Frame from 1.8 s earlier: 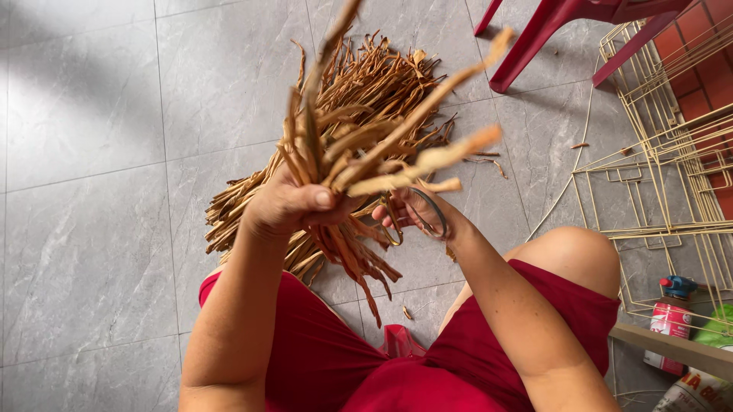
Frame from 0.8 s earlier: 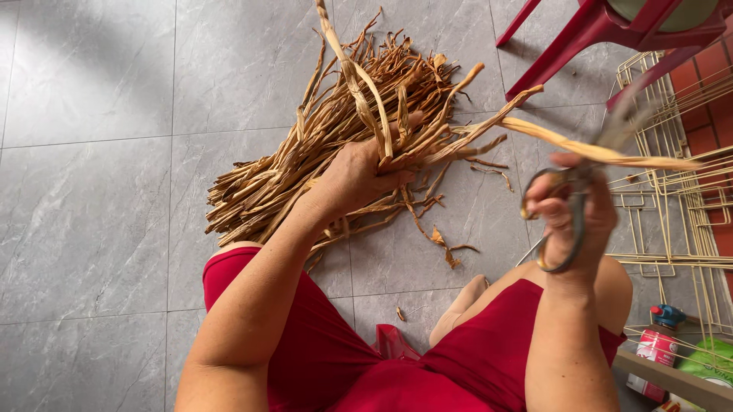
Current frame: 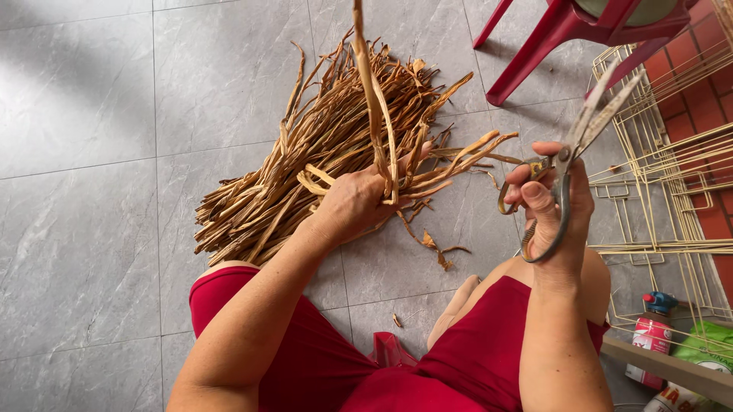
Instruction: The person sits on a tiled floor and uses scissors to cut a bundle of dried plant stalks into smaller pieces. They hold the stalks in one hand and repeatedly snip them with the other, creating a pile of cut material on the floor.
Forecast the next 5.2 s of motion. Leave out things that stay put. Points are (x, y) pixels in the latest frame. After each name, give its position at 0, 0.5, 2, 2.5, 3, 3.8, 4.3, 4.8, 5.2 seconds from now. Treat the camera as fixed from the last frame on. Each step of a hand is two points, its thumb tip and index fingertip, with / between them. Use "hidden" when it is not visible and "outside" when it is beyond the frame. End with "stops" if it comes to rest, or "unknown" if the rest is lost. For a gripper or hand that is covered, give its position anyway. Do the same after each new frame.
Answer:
large metal scissors: (564, 160) (441, 171) (557, 139) (437, 165) (534, 145) (599, 153) (538, 166) (468, 218) (476, 199)
bundle of dried stalks: (395, 183) (395, 145) (380, 125) (351, 130) (316, 119) (408, 156) (388, 149) (353, 144) (371, 148)
left hand: (407, 204)/(418, 153) (417, 142)/(388, 87) (395, 118)/(399, 127) (350, 102)/(358, 105) (314, 88)/(321, 95) (433, 179)/(440, 185) (407, 138)/(421, 133) (369, 126)/(367, 125) (404, 142)/(402, 139)
right hand: (527, 186)/(538, 151) (396, 216)/(422, 167) (515, 150)/(536, 134) (406, 204)/(419, 179) (502, 179)/(504, 156) (557, 178)/(565, 156) (507, 199)/(503, 178) (445, 247)/(450, 212) (456, 221)/(456, 206)

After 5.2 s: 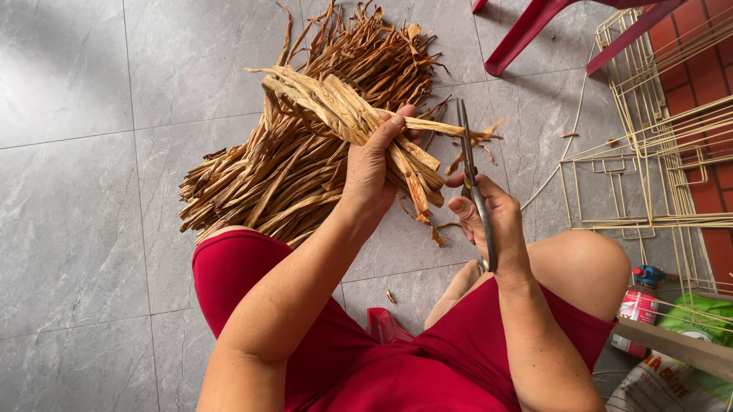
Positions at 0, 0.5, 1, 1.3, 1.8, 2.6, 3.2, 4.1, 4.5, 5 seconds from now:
large metal scissors: (471, 177) (499, 200) (493, 223) (570, 182) (570, 167) (489, 181) (530, 140) (522, 200) (527, 195) (547, 136)
bundle of dried stalks: (361, 124) (375, 117) (380, 124) (389, 135) (380, 133) (370, 128) (411, 154) (414, 209) (416, 209) (421, 221)
left hand: (397, 117)/(394, 114) (386, 109)/(391, 97) (400, 117)/(401, 104) (403, 118)/(403, 113) (384, 108)/(398, 110) (363, 99)/(380, 99) (442, 148)/(458, 154) (431, 234)/(464, 212) (419, 221)/(462, 219) (439, 237)/(473, 228)
right hand: (450, 201)/(450, 185) (435, 209)/(465, 180) (436, 209)/(472, 187) (492, 181)/(531, 160) (514, 178)/(538, 150) (438, 203)/(467, 166) (473, 157)/(510, 134) (511, 217)/(510, 163) (518, 201)/(511, 160) (506, 159)/(532, 131)

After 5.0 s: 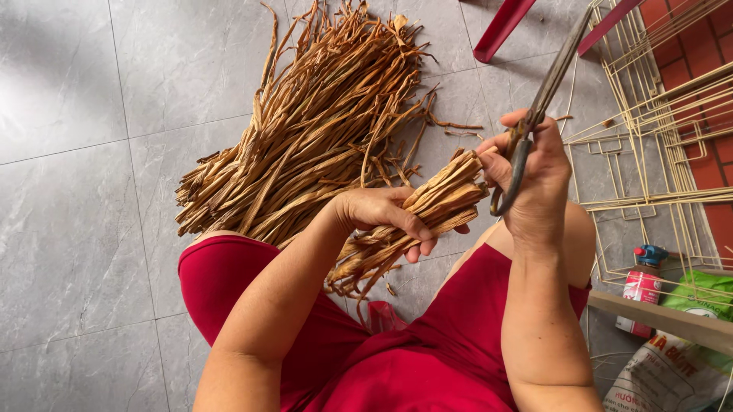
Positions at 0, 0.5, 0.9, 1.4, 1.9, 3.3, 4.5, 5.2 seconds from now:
large metal scissors: (528, 124) (538, 130) (545, 135) (540, 161) (520, 168) (709, 101) (666, 124) (621, 175)
bundle of dried stalks: (407, 217) (239, 98) (440, 192) (243, 159) outside hidden (484, 112) (484, 112)
left hand: (424, 234)/(460, 221) (270, 103)/(264, 92) (469, 212)/(473, 174) (115, 128)/(128, 129) (39, 292)/(46, 289) unknown

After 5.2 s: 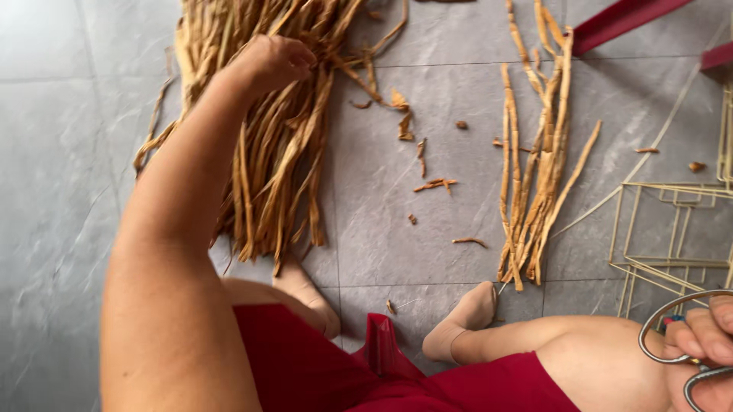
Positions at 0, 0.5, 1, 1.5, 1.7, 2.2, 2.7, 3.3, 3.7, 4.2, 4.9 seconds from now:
large metal scissors: (699, 349) (668, 335) (440, 304) (393, 272) (390, 264) (390, 271) (393, 290) (352, 266) (381, 179) (607, 138) (677, 178)
bundle of long dried stalks: hidden hidden (214, 153) (205, 155) (195, 154) (102, 191) (82, 216) (301, 211) (354, 202) (517, 182) (617, 195)
small handful of dried stalks: hidden hidden hidden hidden hidden hidden hidden hidden hidden (173, 178) outside
left hand: (303, 76)/(305, 68) (198, 174)/(179, 174) (237, 181)/(206, 171) (225, 189)/(211, 182) (208, 193)/(198, 178) (122, 179)/(116, 160) (37, 179)/(20, 156) (337, 248)/(339, 211) (254, 205)/(206, 172) (186, 145)/(188, 154) outside
right hand: outside (713, 321)/(698, 311) (416, 314)/(421, 281) (376, 291)/(381, 260) (377, 288)/(382, 258) (375, 290)/(379, 259) (371, 305)/(378, 277) (326, 249)/(302, 214) (350, 200)/(350, 199) (531, 154)/(537, 133) (609, 206)/(606, 182)

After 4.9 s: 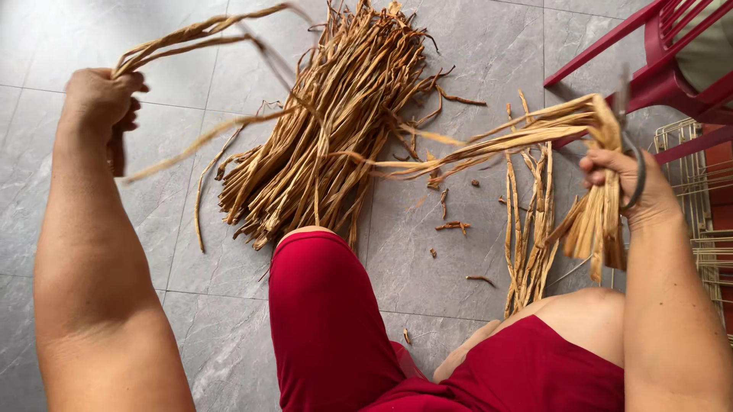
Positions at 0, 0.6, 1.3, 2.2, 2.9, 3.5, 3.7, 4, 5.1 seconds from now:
large metal scissors: (624, 132) (550, 142) (516, 186) (518, 167) (584, 150) (701, 161) (596, 158) (566, 152) (577, 152)
bundle of long dried stalks: (596, 149) (522, 162) (488, 197) (505, 212) (475, 186) (418, 134) (452, 156) (475, 191) (483, 185)
small handful of dried stalks: (132, 63) (441, 121) hidden hidden hidden hidden hidden hidden hidden
left hand: (142, 70)/(148, 84) (458, 130)/(457, 122) (487, 176)/(528, 135) (486, 186)/(510, 145) (498, 196)/(503, 197) (447, 121)/(451, 125) (477, 145)/(485, 148) (498, 182)/(501, 198) (500, 200)/(504, 186)
right hand: (592, 152)/(588, 146) (522, 138)/(519, 129) (489, 174)/(483, 155) (522, 169)/(500, 178) (617, 138)/(601, 134) (684, 153)/(681, 138) (576, 166)/(577, 149) (541, 168)/(519, 155) (518, 178)/(563, 127)

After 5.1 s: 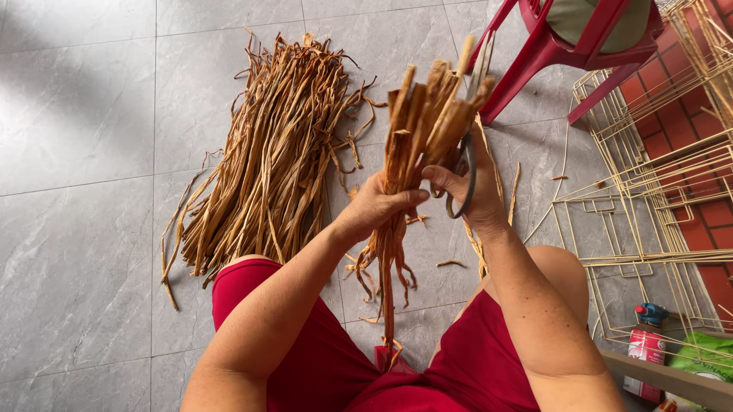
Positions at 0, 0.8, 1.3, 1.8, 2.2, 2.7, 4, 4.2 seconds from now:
large metal scissors: (470, 132) (476, 126) (465, 162) (497, 163) (476, 152) (527, 119) (505, 149) (477, 157)
bundle of long dried stalks: (403, 183) (378, 171) (357, 163) (361, 169) (373, 193) (375, 178) (359, 172) (355, 173)
left hand: (423, 192)/(427, 177) (400, 165)/(403, 166) (378, 153)/(381, 154) (385, 164)/(386, 166) (402, 205)/(399, 196) (402, 190)/(396, 186) (384, 171)/(384, 167) (380, 170)/(381, 164)
right hand: (426, 169)/(453, 112) (438, 151)/(461, 114) (447, 185)/(446, 162) (472, 164)/(481, 131) (473, 176)/(479, 129) (501, 144)/(506, 112) (481, 165)/(490, 125) (465, 190)/(471, 147)

